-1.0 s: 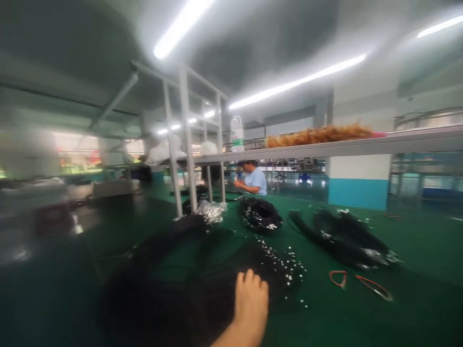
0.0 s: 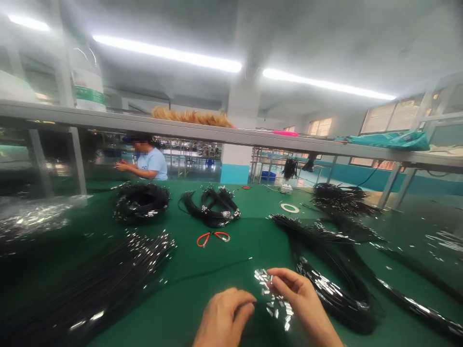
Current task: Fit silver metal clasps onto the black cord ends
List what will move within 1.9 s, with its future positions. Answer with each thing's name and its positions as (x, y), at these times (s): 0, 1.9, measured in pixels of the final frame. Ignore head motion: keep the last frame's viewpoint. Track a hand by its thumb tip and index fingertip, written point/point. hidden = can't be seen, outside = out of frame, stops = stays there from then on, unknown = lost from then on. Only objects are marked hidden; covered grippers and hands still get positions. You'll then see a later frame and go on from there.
small silver metal clasp: (270, 278) (260, 298)
single black cord: (253, 303) (248, 291)
left hand: (247, 309)/(257, 304) (263, 299)/(265, 296)
right hand: (272, 276)/(266, 273) (263, 300)/(263, 292)

